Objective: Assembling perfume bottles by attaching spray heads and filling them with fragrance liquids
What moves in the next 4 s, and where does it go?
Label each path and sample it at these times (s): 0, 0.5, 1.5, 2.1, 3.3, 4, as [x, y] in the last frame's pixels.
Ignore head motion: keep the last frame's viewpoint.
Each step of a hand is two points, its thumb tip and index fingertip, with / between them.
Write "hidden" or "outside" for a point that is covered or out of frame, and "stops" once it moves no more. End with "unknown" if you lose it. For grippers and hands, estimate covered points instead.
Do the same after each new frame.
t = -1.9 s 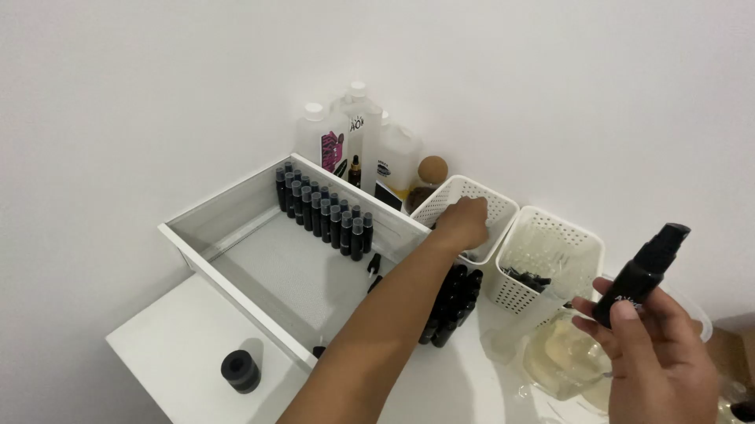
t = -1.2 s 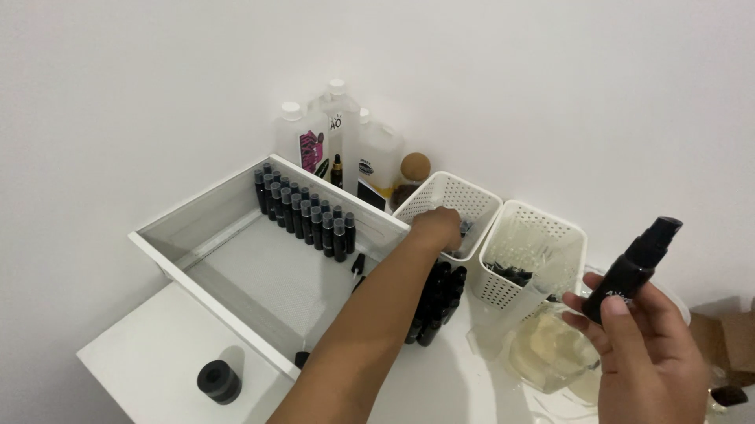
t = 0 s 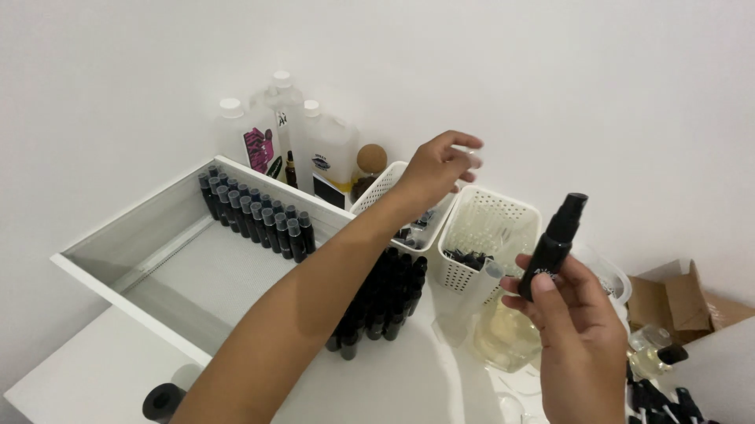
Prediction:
black spray bottle: [551, 250] [539, 253] [463, 301] [254, 216] hidden [326, 253]
small clear plastic cap: [474, 160] [500, 178] [467, 251] [258, 200] hidden hidden
left hand: [475, 162]/[481, 149] [505, 189]/[511, 165] [487, 203]/[515, 238] [268, 169]/[282, 202] [301, 308]/[306, 301] [317, 237]/[334, 239]
right hand: [544, 279]/[542, 255] [532, 283]/[532, 253] [556, 324]/[563, 301] [649, 337]/[639, 310] [608, 327]/[598, 308] [635, 323]/[607, 310]

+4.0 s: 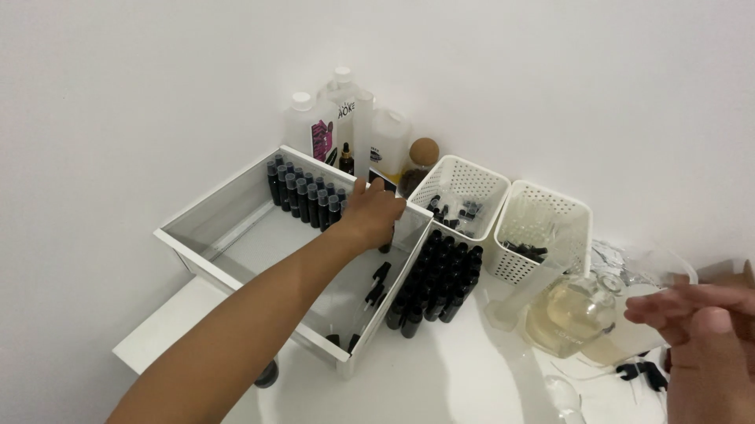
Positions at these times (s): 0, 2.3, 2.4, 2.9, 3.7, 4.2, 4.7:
small glass beaker: [564, 398] [564, 398] [564, 398] [564, 398] outside [589, 407] [594, 416]
left hand: [377, 222]/[392, 225] [514, 353]/[499, 312] [515, 348]/[502, 309] [516, 345]/[499, 309] [515, 346]/[498, 312] [519, 348]/[503, 308] [510, 343]/[493, 293]
right hand: [715, 305]/[684, 294] outside outside outside/[643, 417] outside outside/[614, 415] outside/[622, 419]

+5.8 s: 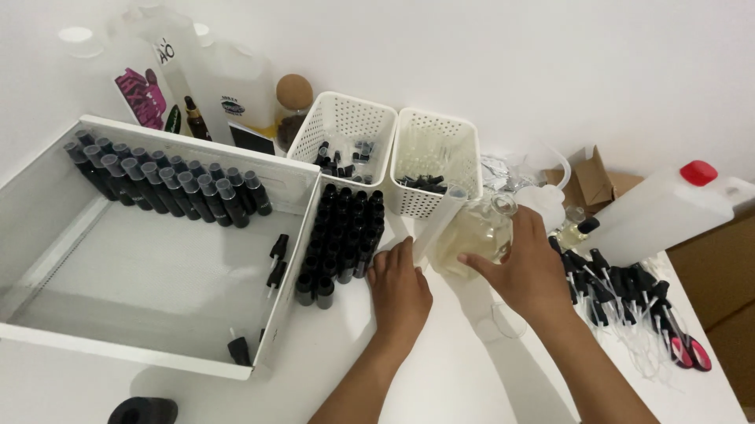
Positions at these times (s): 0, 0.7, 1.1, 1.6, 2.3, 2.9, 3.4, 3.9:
glass bottle of yellowish liquid: [475, 237] [498, 240] [544, 228] [527, 250] [541, 252] [548, 251] stops
plastic graduated cylinder: [438, 224] [438, 224] [438, 224] [446, 223] [450, 218] stops
right hand: [470, 259]/[514, 210] [474, 258]/[528, 212] [521, 243]/[568, 173] [498, 263]/[496, 194] [504, 259]/[495, 190] stops

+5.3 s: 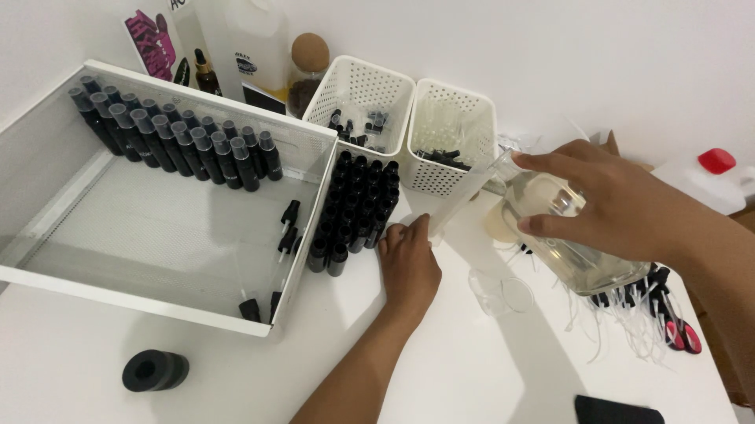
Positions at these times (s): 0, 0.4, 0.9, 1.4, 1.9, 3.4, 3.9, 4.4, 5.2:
glass bottle of yellowish liquid: [569, 231] [568, 231] [568, 232] [568, 231] [568, 232] [527, 217] [486, 217] [482, 212] [482, 212]
plastic squeeze wash bottle: [500, 220] [500, 220] [500, 220] [500, 220] [500, 220] [500, 220] [500, 220] [500, 220] [578, 206]
plastic graduated cylinder: [466, 193] [466, 193] [465, 194] [466, 193] [466, 194] [456, 200] stops
right hand: [530, 229]/[519, 159] [531, 230]/[518, 158] [529, 230]/[518, 159] [528, 229]/[518, 158] [529, 230]/[518, 159] [506, 232]/[520, 159] [474, 229]/[508, 181] [498, 215]/[538, 189] [551, 221]/[599, 201]

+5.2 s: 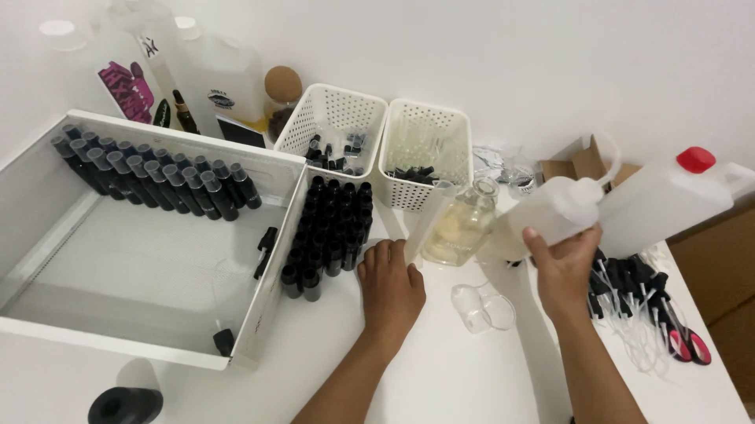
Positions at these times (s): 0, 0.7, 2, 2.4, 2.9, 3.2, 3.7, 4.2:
plastic squeeze wash bottle: [546, 218] [556, 279] [526, 284] stops
right hand: [526, 234]/[573, 211] [552, 297]/[576, 249] [526, 297]/[552, 257] stops

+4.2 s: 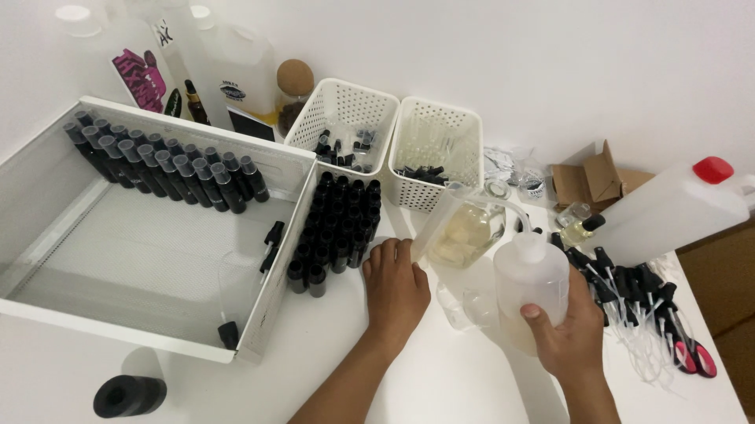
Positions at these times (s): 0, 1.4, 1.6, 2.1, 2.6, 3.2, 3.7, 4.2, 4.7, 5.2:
small glass beaker: [468, 307] [468, 307] [471, 298] [401, 245] [415, 241] [427, 248] stops
plastic squeeze wash bottle: [531, 290] [522, 204] stops
plastic graduated cylinder: [434, 221] [434, 221] [434, 221] [446, 214] [518, 249] [487, 236] [476, 230] [473, 228] stops
left hand: [412, 267]/[411, 245] [412, 260]/[422, 250] [434, 285]/[434, 260] [411, 271]/[381, 233] [425, 262]/[399, 229] [434, 265]/[412, 232] stops
right hand: [529, 304]/[556, 259] [470, 339]/[485, 273] [464, 320]/[471, 279] [448, 219]/[477, 187] [540, 234]/[531, 193] [507, 241]/[499, 210] [489, 242]/[483, 211] [481, 243]/[477, 211] stops

